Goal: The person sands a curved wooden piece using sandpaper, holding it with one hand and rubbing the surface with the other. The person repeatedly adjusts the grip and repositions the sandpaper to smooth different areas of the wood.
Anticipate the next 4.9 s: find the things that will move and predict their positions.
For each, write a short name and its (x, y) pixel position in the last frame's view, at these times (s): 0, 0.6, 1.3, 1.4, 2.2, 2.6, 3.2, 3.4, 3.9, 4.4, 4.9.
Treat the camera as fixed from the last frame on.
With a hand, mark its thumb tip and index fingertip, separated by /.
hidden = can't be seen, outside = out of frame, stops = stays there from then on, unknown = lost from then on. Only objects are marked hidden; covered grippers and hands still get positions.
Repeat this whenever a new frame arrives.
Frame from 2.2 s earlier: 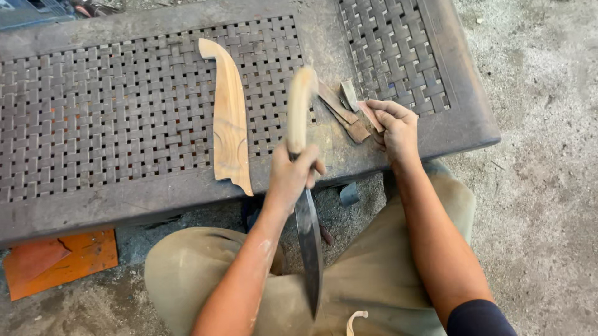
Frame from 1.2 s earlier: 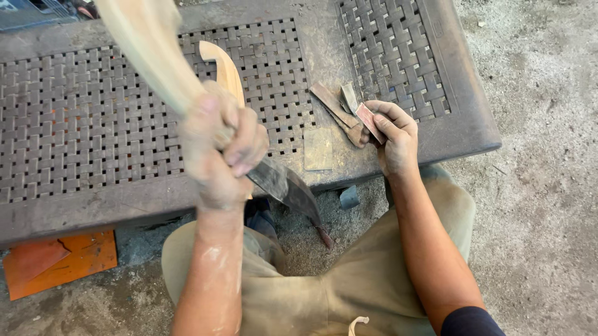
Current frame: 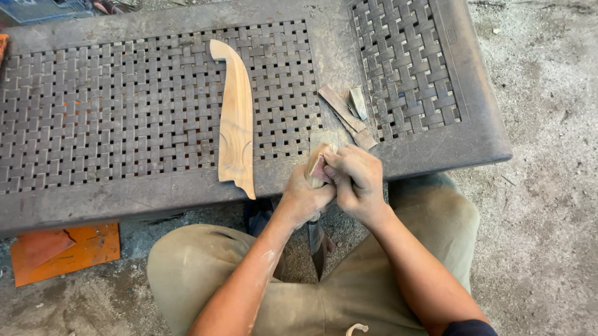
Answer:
machete with curved wooden handle: (315, 213) (317, 217) (324, 221) (323, 211) (322, 200) (320, 206) (317, 201) (314, 204) (318, 203) (319, 206) (321, 208)
small folded pink sandpaper: (322, 168) (325, 170) (325, 164) (323, 154) (329, 132) (325, 158) (325, 132) (320, 143) (327, 144) (327, 142) (327, 154)
left hand: (338, 185)/(337, 171) (340, 184)/(341, 184) (347, 171)/(346, 168) (343, 170)/(341, 173) (337, 171)/(338, 164) (336, 167)/(337, 168) (329, 167)/(331, 163) (330, 169)/(330, 166) (330, 170)/(334, 166) (338, 175)/(338, 166) (338, 174)/(341, 166)
right hand: (329, 163)/(327, 159) (335, 158)/(337, 168) (333, 155)/(334, 154) (330, 144)/(332, 146) (336, 130)/(345, 144) (330, 134)/(340, 147) (332, 128)/(343, 144) (331, 134)/(342, 145) (331, 133)/(337, 144) (335, 134)/(344, 149) (331, 144)/(344, 155)

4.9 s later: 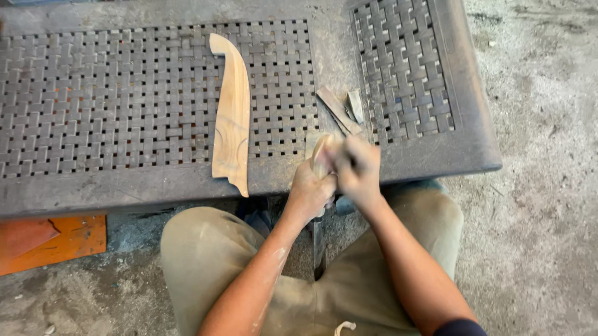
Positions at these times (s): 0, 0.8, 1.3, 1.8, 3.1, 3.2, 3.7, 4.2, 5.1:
small folded pink sandpaper: (327, 157) (325, 168) (324, 134) (323, 164) (321, 153) (323, 155) (326, 138) (326, 124) (342, 151)
left hand: (336, 177)/(340, 169) (330, 182)/(335, 167) (327, 186)/(328, 170) (328, 183)/(334, 166) (336, 167)/(324, 151) (338, 169)/(327, 163) (354, 174)/(341, 153) (348, 170)/(334, 161) (352, 178)/(356, 167)
right hand: (331, 147)/(343, 159) (329, 144)/(344, 160) (332, 138)/(340, 154) (330, 140)/(341, 157) (327, 140)/(325, 123) (331, 139)/(328, 132) (335, 131)/(344, 145) (340, 123)/(351, 132) (349, 140)/(358, 152)

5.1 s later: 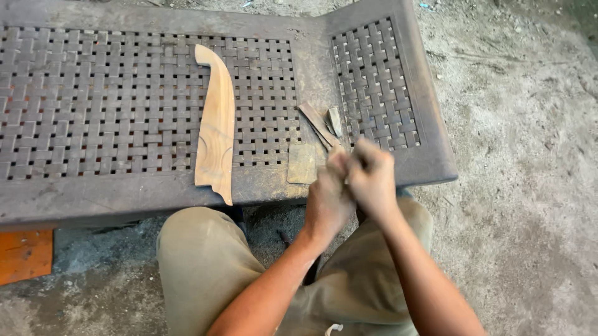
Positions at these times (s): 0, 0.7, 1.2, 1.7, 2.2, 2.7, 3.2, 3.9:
small folded pink sandpaper: (338, 161) (333, 140) (341, 148) (365, 137) (331, 179) (332, 145) (329, 175) (332, 182)
left hand: (346, 186)/(348, 176) (348, 185)/(337, 170) (346, 184)/(336, 167) (338, 191)/(340, 171) (339, 189)/(341, 181) (331, 193)/(336, 178) (331, 195)/(338, 180) (334, 196)/(339, 183)
right hand: (345, 150)/(354, 161) (342, 142)/(355, 153) (345, 141)/(359, 152) (367, 129)/(370, 141) (339, 154)/(351, 170) (341, 147)/(352, 163) (337, 152)/(348, 169) (342, 154)/(351, 170)

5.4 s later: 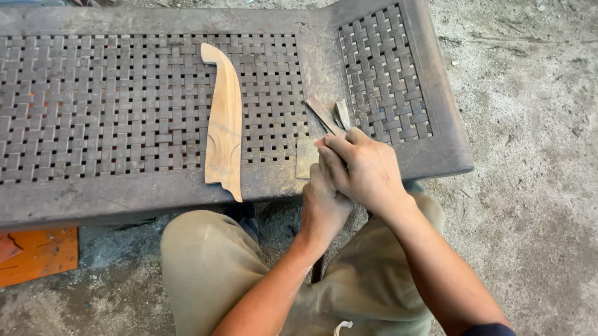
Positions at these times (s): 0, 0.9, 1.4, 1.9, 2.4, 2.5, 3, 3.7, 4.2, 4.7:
machete with curved wooden handle: (323, 213) (325, 209) (328, 208) (325, 211) (315, 210) (313, 207) (314, 215) (310, 151) (293, 227) (281, 238)
small folded pink sandpaper: (320, 144) (331, 138) (344, 139) (356, 140) (368, 141) (369, 145) (375, 144) (383, 143) (369, 138) (310, 157)
left hand: (355, 179)/(338, 161) (356, 182)/(333, 151) (356, 181)/(336, 171) (344, 177)/(338, 159) (331, 176)/(325, 172) (326, 186)/(322, 181) (332, 204)/(328, 203) (354, 116)/(346, 110) (333, 183)/(321, 187) (302, 188)/(288, 195)
right hand: (327, 157)/(330, 150) (330, 135)/(337, 132) (333, 136)/(342, 148) (325, 136)/(334, 156) (384, 138)/(367, 136) (384, 135)/(375, 124) (333, 165)/(318, 148) (394, 136)/(390, 123) (376, 138)/(371, 128) (315, 157)/(321, 159)

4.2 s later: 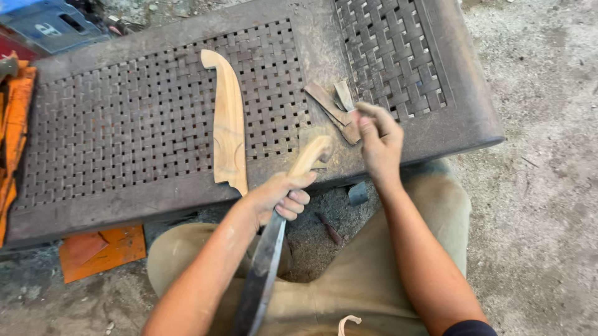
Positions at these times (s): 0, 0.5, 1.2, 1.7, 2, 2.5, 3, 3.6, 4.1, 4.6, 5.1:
machete with curved wooden handle: (276, 224) (282, 229) stops
small folded pink sandpaper: (355, 119) (301, 147) (293, 136) (290, 162) (287, 167) (293, 146) (292, 141) (294, 145) (295, 163) (301, 149) (305, 142)
left hand: (314, 176)/(305, 180) (299, 178)/(287, 186) (295, 178)/(282, 181) (290, 184)/(285, 181) (295, 181)/(287, 181) (293, 188)/(286, 183) (291, 188)/(286, 184) (295, 186)/(286, 186) (295, 189)/(286, 182) (298, 181)/(282, 181) (296, 183)/(284, 182)
right hand: (363, 118)/(356, 107) (305, 146)/(313, 146) (298, 140)/(307, 150) (293, 148)/(305, 156) (290, 151)/(303, 161) (299, 143)/(304, 150) (299, 145)/(304, 151) (300, 148)/(308, 157) (298, 149)/(308, 157) (302, 145)/(305, 152) (305, 147)/(314, 155)

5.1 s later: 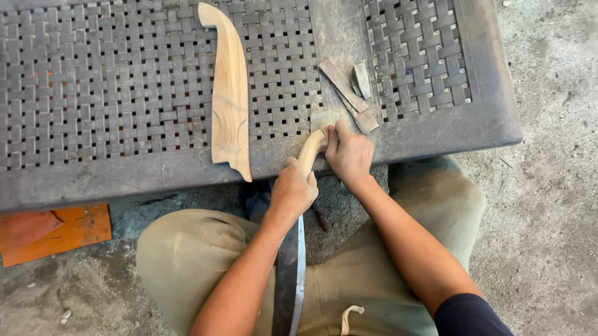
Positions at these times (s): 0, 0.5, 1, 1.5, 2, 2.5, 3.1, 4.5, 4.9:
small folded pink sandpaper: (326, 132) (351, 125) (340, 129) (323, 135) (321, 149) (320, 129) (323, 149) (354, 138) (354, 140)
left hand: (310, 174)/(296, 171) (309, 173)/(294, 173) (315, 166)/(295, 142) (300, 170)/(291, 143) (305, 168)/(291, 147) (301, 174)/(293, 151) (302, 174)/(292, 147) (306, 168)/(291, 146) (315, 166)/(296, 169)
right hand: (326, 137)/(334, 146) (360, 111)/(361, 118) (350, 129)/(349, 119) (324, 134)/(329, 140) (323, 137)/(326, 140) (322, 138)/(329, 143) (322, 140)/(329, 144) (354, 125)/(351, 123) (354, 136)/(351, 132)

